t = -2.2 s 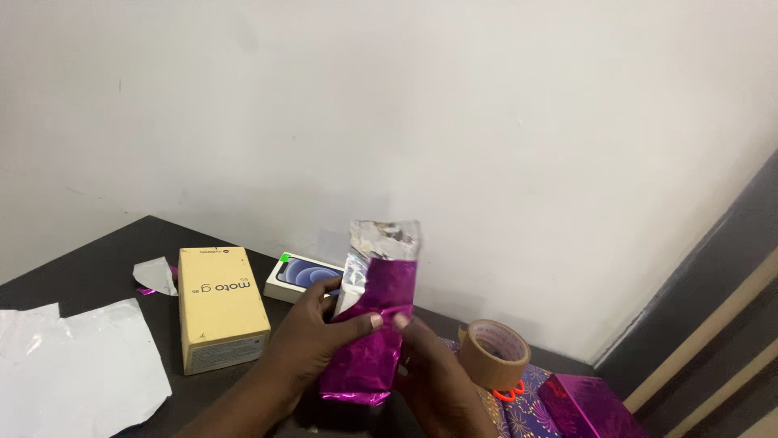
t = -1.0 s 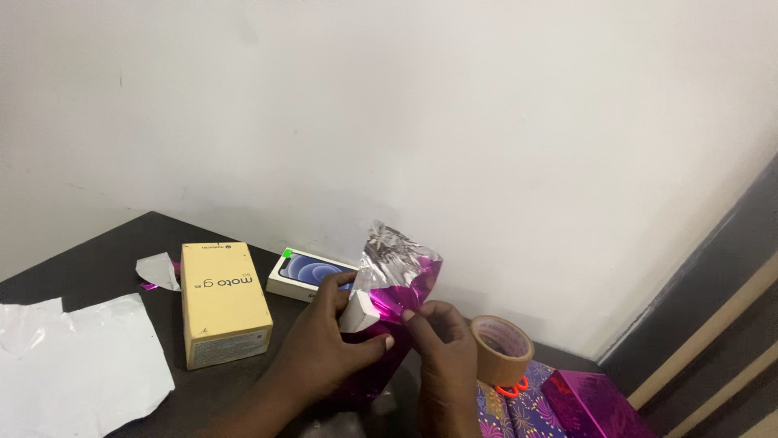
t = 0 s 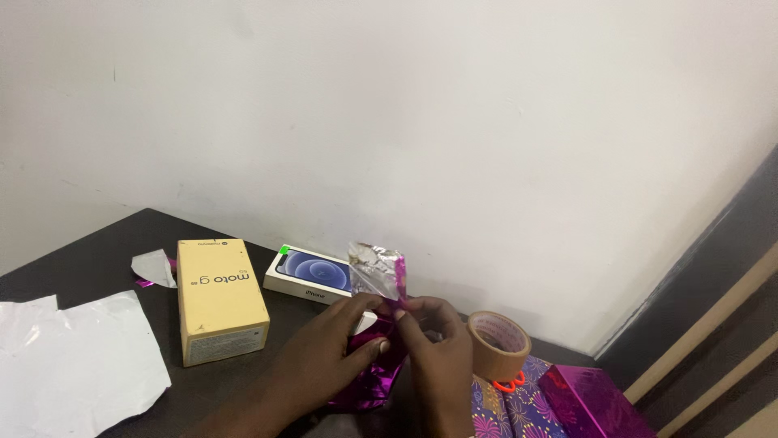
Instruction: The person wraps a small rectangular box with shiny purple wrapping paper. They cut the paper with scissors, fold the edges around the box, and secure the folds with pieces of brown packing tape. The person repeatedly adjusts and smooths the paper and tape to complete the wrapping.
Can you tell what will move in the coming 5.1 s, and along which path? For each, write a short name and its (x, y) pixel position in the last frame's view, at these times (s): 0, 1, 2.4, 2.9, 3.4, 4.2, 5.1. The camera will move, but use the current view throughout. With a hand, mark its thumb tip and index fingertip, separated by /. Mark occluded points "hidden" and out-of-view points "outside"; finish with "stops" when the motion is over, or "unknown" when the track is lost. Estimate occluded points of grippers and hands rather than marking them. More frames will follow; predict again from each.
small box partly wrapped in shiny purple paper: (374, 343) (363, 341) (355, 337) (367, 342) (370, 344) (381, 345) (380, 349)
left hand: (387, 346)/(382, 297) (373, 343)/(346, 272) (357, 310)/(322, 277) (367, 317)/(338, 281) (373, 319)/(339, 285) (377, 322)/(362, 283) (383, 326)/(386, 313)
right hand: (400, 312)/(403, 307) (389, 334)/(397, 305) (373, 347)/(398, 278) (415, 316)/(411, 324) (398, 314)/(411, 300) (417, 311)/(435, 294) (409, 308)/(414, 302)

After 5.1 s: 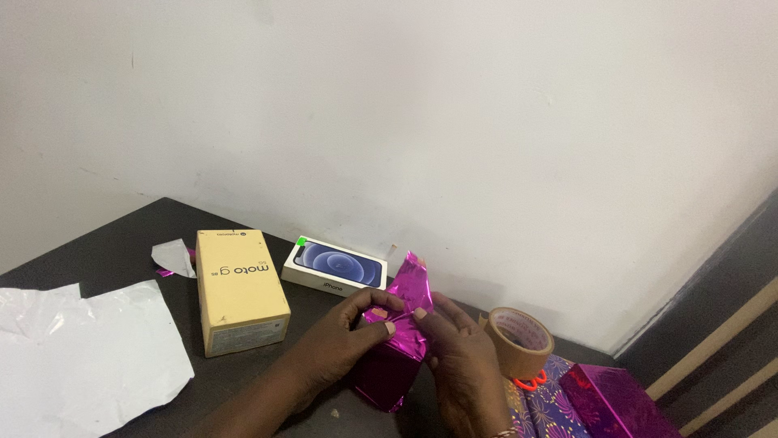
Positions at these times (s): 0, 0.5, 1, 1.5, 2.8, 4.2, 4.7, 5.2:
small box partly wrapped in shiny purple paper: (393, 348) (390, 350) (390, 351) (389, 354) (394, 348) (385, 352) (387, 354) (402, 361)
left hand: (396, 324)/(399, 311) (397, 323)/(405, 307) (402, 324)/(374, 285) (397, 322)/(382, 277) (397, 317)/(382, 312) (370, 301)/(376, 321) (376, 292)/(373, 264) (398, 322)/(395, 297)
right hand: (422, 306)/(426, 300) (411, 316)/(427, 282) (420, 319)/(435, 284) (387, 342)/(424, 267) (439, 295)/(434, 302) (392, 338)/(412, 327) (406, 319)/(419, 304) (433, 318)/(446, 307)

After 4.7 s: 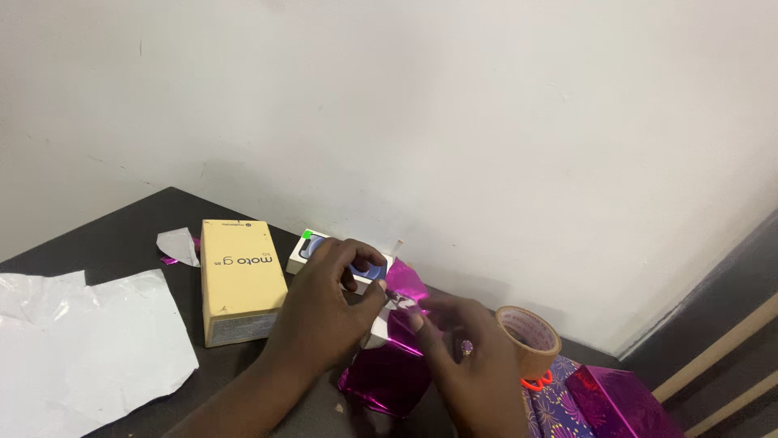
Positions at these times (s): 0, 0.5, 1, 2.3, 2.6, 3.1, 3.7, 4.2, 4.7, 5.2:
small box partly wrapped in shiny purple paper: (391, 353) (406, 360) (414, 367) (398, 359) (395, 362) (393, 364) (390, 365) (391, 369) (398, 367) (398, 367)
left hand: (381, 289)/(378, 261) (404, 320)/(400, 295) (415, 336)/(420, 312) (410, 316)/(410, 326) (401, 329)/(405, 301) (392, 316)/(400, 303) (387, 282)/(387, 274) (397, 323)/(388, 315) (400, 323)/(385, 319) (400, 323)/(383, 323)
right hand: (411, 317)/(424, 303) (439, 317)/(452, 306) (432, 316)/(454, 297) (427, 359)/(430, 316) (422, 360)/(420, 322) (412, 364)/(414, 314) (413, 366)/(412, 323) (405, 360)/(412, 316) (467, 316)/(468, 320) (456, 324)/(458, 335)

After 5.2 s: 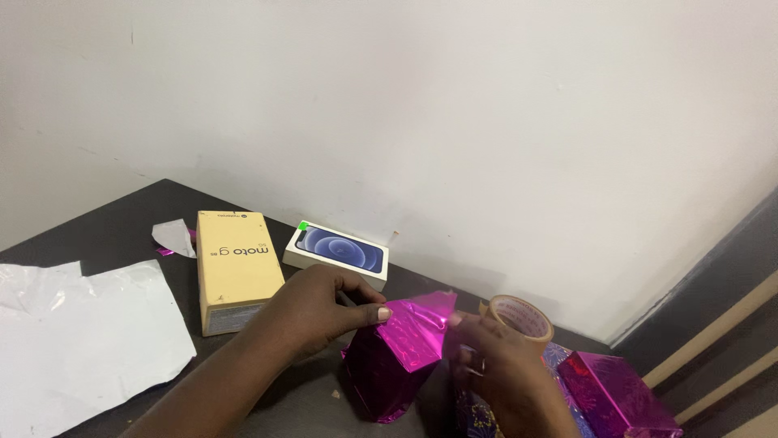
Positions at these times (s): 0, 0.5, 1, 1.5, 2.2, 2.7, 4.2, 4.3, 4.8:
small box partly wrapped in shiny purple paper: (393, 358) (393, 357) (392, 358) (389, 356) (390, 357) (389, 359) (390, 357) (389, 351) (425, 298)
left hand: (394, 314)/(378, 314) (394, 315)/(377, 313) (396, 313)/(376, 313) (392, 313)/(369, 308) (395, 313)/(372, 296) (393, 314)/(376, 302) (394, 314)/(377, 311) (390, 316)/(372, 313) (350, 240)/(362, 247)
right hand: (450, 314)/(452, 326) (444, 310)/(436, 307) (439, 289)/(445, 276) (435, 304)/(445, 267) (434, 320)/(451, 317) (421, 324)/(430, 324) (405, 363)/(431, 325) (419, 361)/(450, 322) (469, 303)/(459, 294)

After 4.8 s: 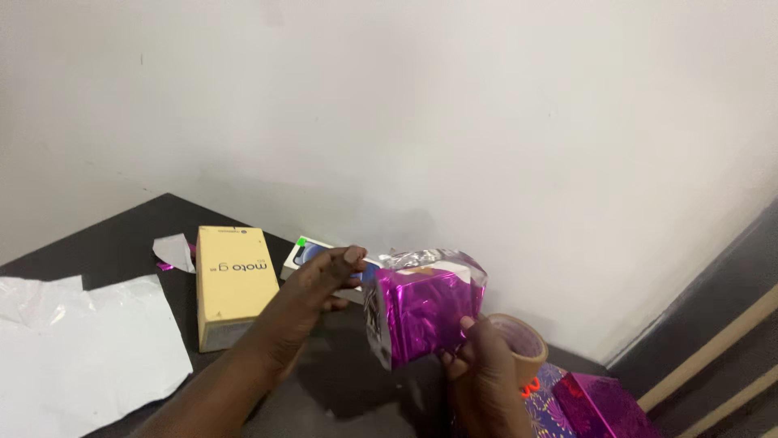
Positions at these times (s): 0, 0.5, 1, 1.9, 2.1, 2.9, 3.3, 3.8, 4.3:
small box partly wrapped in shiny purple paper: (424, 311) (415, 297) (401, 323) (386, 340) (379, 345) (371, 336) (376, 337) (373, 335) (370, 331)
left hand: (353, 255)/(364, 259) (383, 309)/(374, 286) (371, 344)/(369, 291) (372, 358)/(356, 306) (380, 361)/(366, 288) (380, 348)/(377, 280) (379, 349)/(376, 289) (378, 342)/(376, 290) (375, 342)/(374, 294)
right hand: (468, 317)/(458, 307) (443, 328)/(442, 302) (429, 353)/(432, 317) (407, 355)/(426, 316) (403, 360)/(413, 325) (406, 352)/(415, 314) (438, 326)/(440, 323) (417, 360)/(435, 346) (415, 344)/(435, 322)

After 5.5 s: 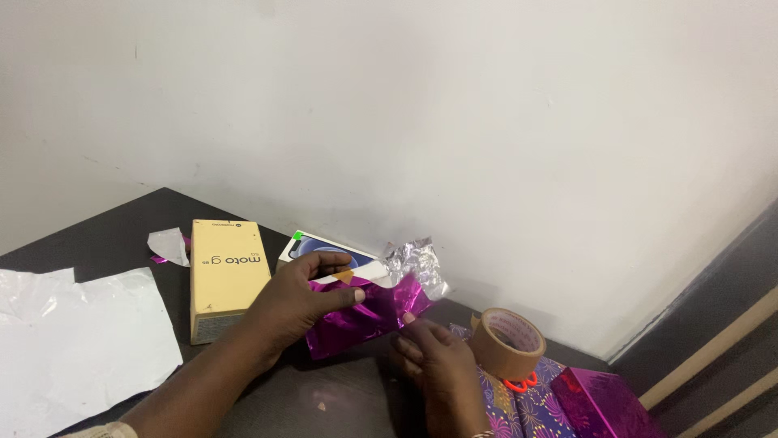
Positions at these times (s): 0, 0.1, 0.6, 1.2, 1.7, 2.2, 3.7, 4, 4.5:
small box partly wrapped in shiny purple paper: (357, 313) (357, 316) (359, 321) (359, 322) (354, 325) (354, 333) (348, 327) (337, 329) (334, 330)
left hand: (368, 292)/(351, 266) (370, 298)/(350, 268) (370, 301)/(347, 271) (373, 318)/(356, 267) (381, 315)/(344, 271) (378, 312)/(346, 301) (348, 289)/(348, 297) (328, 286)/(328, 264) (336, 330)/(333, 309)
right hand: (408, 311)/(396, 318) (410, 323)/(405, 328) (403, 314)/(403, 322) (409, 314)/(403, 321) (395, 305)/(396, 313) (400, 304)/(396, 311) (377, 324)/(381, 309) (358, 331)/(366, 307) (353, 334)/(360, 304)

